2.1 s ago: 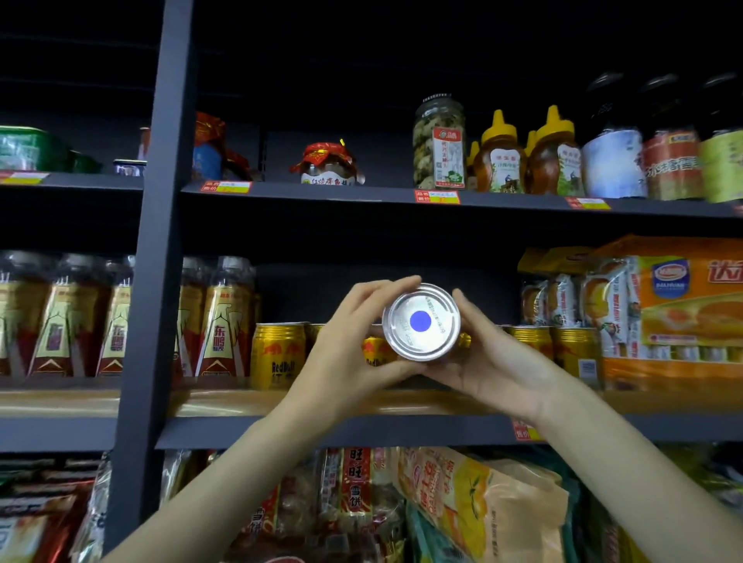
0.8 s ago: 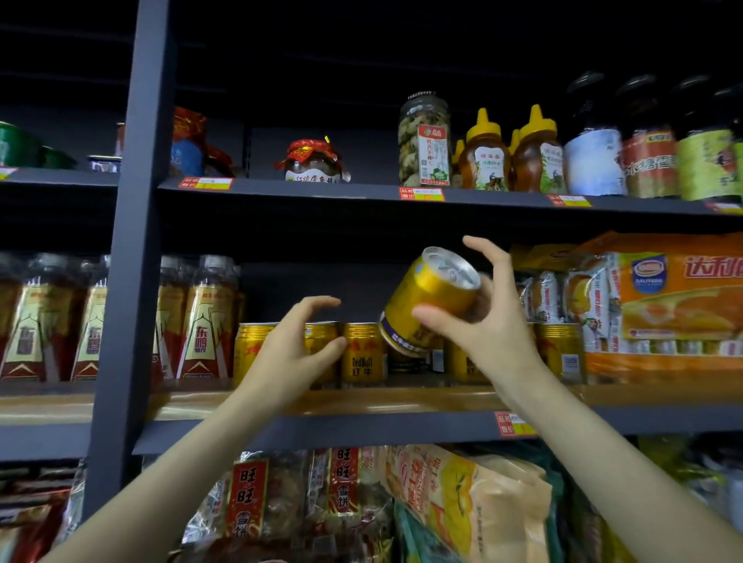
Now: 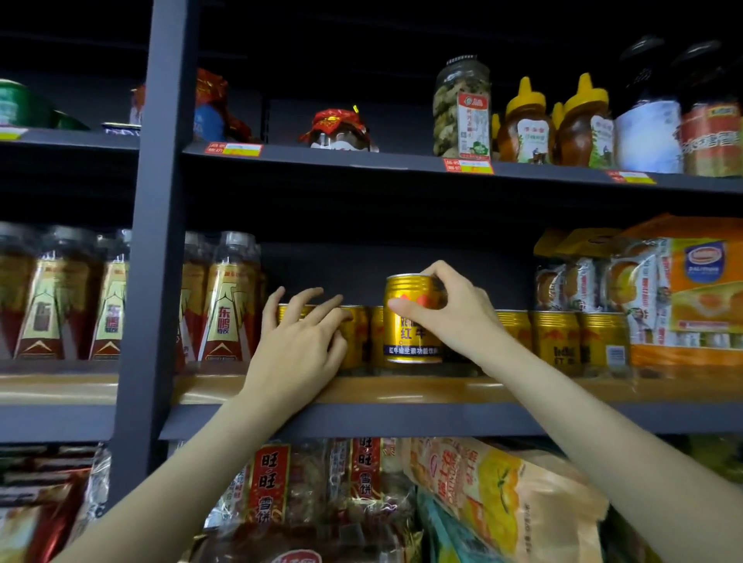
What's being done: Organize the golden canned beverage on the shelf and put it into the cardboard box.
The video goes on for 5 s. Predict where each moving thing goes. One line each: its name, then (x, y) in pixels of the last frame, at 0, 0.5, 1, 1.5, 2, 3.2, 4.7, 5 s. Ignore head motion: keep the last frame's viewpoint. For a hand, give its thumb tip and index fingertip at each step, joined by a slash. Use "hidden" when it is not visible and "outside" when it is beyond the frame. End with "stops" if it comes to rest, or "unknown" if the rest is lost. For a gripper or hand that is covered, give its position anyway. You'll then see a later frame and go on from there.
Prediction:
gold Red Bull can: (413, 318) (394, 338) (389, 337) (397, 338) stops
gold Red Bull can: hidden hidden hidden (433, 330) (431, 332) (498, 295) (490, 293) (505, 294)
left hand: (339, 332)/(342, 328) (334, 331)/(337, 309) (334, 294)/(340, 295) (417, 313)/(404, 291) (416, 319)/(405, 292) (424, 292)/(420, 277) (454, 342)/(441, 259) (432, 350)/(430, 309)
right hand: (387, 297)/(413, 282) (379, 354)/(387, 300) (377, 354)/(382, 298) (440, 327)/(418, 287) (431, 335)/(407, 312) (485, 270)/(470, 232) (490, 276)/(471, 265) (465, 328)/(491, 244)

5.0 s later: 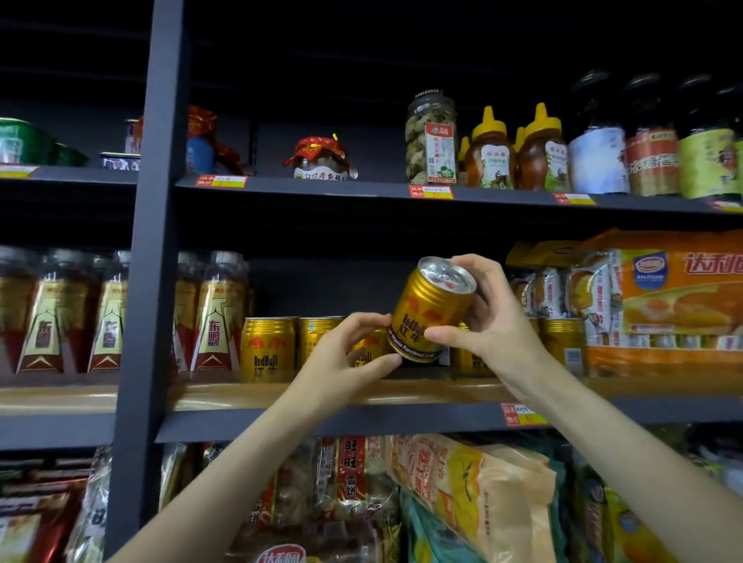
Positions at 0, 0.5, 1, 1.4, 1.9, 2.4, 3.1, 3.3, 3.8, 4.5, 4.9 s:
gold Red Bull can: (431, 310) (431, 311) (361, 330) (353, 347) (359, 347) (376, 344) stops
gold Red Bull can: (474, 354) (474, 354) (474, 354) (474, 354) (474, 354) (474, 345) (413, 295) (394, 297) (420, 301) (427, 293) (409, 297)
left hand: (399, 357)/(397, 320) (316, 340)/(321, 321) (311, 342)/(319, 320) (310, 342)/(320, 318) (308, 342)/(319, 319) (374, 338)/(377, 322) (425, 341)/(391, 280) (407, 340)/(383, 263) (426, 341)/(401, 261) (402, 319)/(410, 312) (405, 322)/(384, 276)
right hand: (423, 336)/(446, 262) (427, 309)/(445, 272) (353, 320)/(371, 288) (344, 349)/(363, 313) (354, 352)/(362, 310) (444, 342)/(459, 314) (415, 281)/(414, 255) (422, 289)/(407, 285) (445, 274)/(420, 284) (455, 289)/(436, 259) (442, 298)/(428, 271)

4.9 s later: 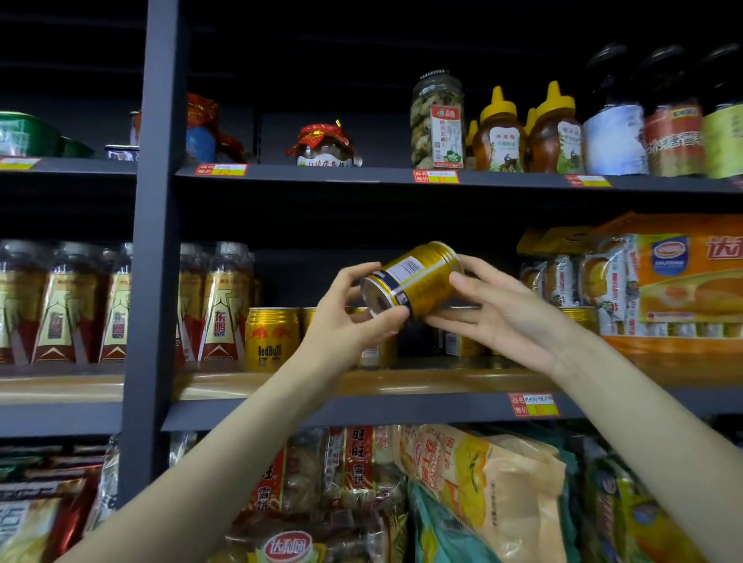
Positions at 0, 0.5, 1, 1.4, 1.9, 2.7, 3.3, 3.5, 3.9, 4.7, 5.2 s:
gold Red Bull can: (412, 284) (450, 299) (455, 302) (426, 336) (416, 331) stops
gold Red Bull can: (462, 333) (462, 333) (462, 333) (462, 333) (462, 333) (460, 321) (463, 269) (456, 311) (474, 303) (440, 299) (463, 304)
left hand: (408, 310)/(386, 264) (398, 354)/(397, 306) (385, 330)/(372, 292) (368, 331)/(368, 300) (368, 331)/(368, 300) (366, 333)/(366, 307) (452, 326)/(434, 297) (441, 344)/(428, 272) (450, 329)/(419, 284) (431, 325)/(407, 267) (385, 321)/(380, 271)
right hand: (447, 285)/(432, 258) (428, 319)/(461, 229) (436, 288)/(457, 264) (413, 341)/(416, 306) (412, 332)/(410, 297) (450, 340)/(439, 291) (461, 300)/(446, 238) (458, 288)/(438, 269) (486, 277)/(470, 274) (465, 288)/(448, 277) (448, 318)/(473, 248)

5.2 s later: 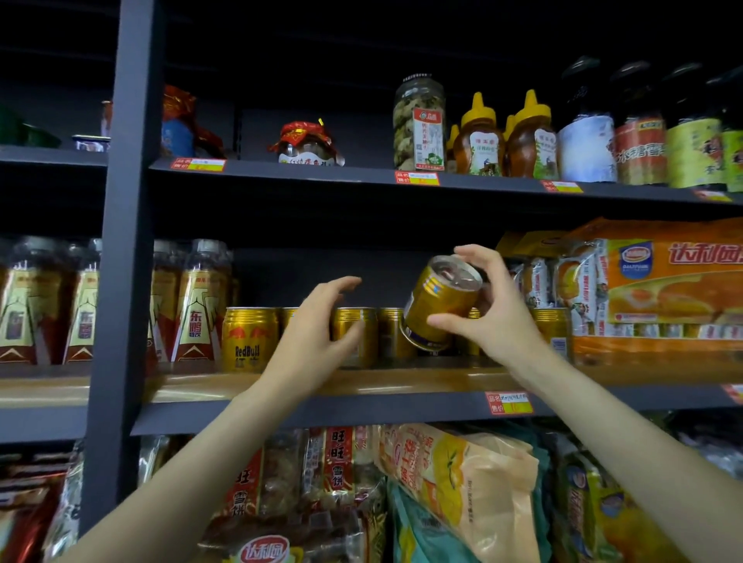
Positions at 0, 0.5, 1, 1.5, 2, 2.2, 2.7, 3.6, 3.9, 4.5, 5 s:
gold Red Bull can: (441, 304) (442, 301) (416, 337) (398, 334) (405, 332) (405, 335) (396, 334) stops
gold Red Bull can: hidden hidden hidden hidden (439, 326) (436, 328) (469, 300) (443, 294) (429, 287) (421, 292) (437, 299)
left hand: (365, 321)/(361, 271) (348, 323)/(354, 305) (345, 324)/(352, 312) (348, 325)/(356, 309) (418, 320)/(418, 290) (414, 332)/(419, 296) (422, 308)/(414, 286) (443, 349)/(442, 324) (423, 332)/(398, 271) (407, 333)/(380, 282) (388, 332)/(378, 281)
right hand: (427, 318)/(452, 250) (444, 302)/(452, 259) (407, 346)/(403, 299) (389, 346)/(391, 299) (448, 319)/(426, 284) (441, 331)/(415, 299) (478, 308)/(454, 267) (464, 267)/(440, 253) (455, 269)/(437, 266) (440, 288)/(429, 263) (448, 281)/(445, 267)

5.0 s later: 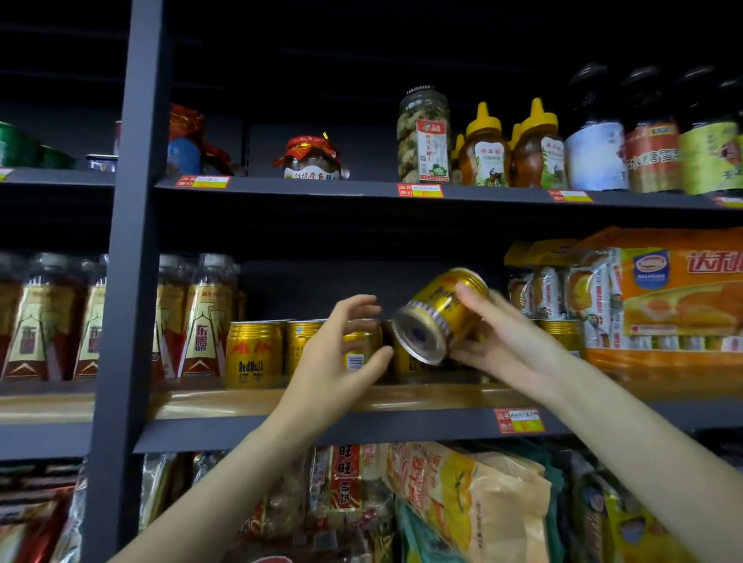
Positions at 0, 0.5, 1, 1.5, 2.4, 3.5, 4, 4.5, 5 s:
gold Red Bull can: (440, 316) (444, 327) (420, 350) (409, 350) (414, 352) hidden hidden hidden hidden
gold Red Bull can: hidden hidden hidden hidden (443, 332) (492, 312) (465, 314) (461, 322) (424, 307)
left hand: (392, 348)/(382, 296) (361, 333)/(360, 309) (355, 336)/(358, 318) (355, 332)/(360, 312) (427, 350)/(426, 317) (491, 359)/(460, 305) (449, 348)/(419, 313) (422, 330)/(444, 358) (419, 354)/(385, 295)
right hand: (453, 295)/(451, 280) (434, 327)/(455, 259) (405, 354)/(410, 309) (388, 357)/(395, 307) (447, 328)/(423, 299) (525, 323)/(504, 263) (488, 303)/(484, 282) (456, 277)/(465, 274) (444, 275)/(443, 267)

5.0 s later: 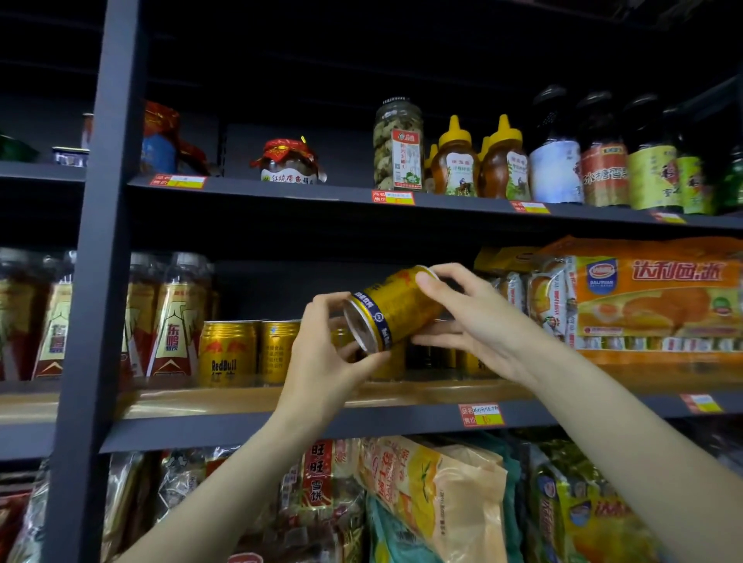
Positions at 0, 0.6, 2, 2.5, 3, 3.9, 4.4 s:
gold Red Bull can: (394, 309) (399, 315) (389, 332) (379, 350) stops
gold Red Bull can: (480, 349) (480, 349) (480, 349) (480, 349) (480, 349) (452, 347) (427, 338)
left hand: (389, 353)/(357, 296) (397, 354)/(380, 281) (324, 313)/(328, 315) (324, 315)/(328, 315) (346, 319)/(349, 302) (348, 320)/(351, 304) (341, 311)/(345, 312)
right hand: (412, 279)/(413, 271) (420, 295)/(415, 294) (370, 327)/(388, 292) (373, 363)/(379, 315) (421, 331)/(425, 296) (422, 342)/(436, 313) (400, 326)/(412, 295)

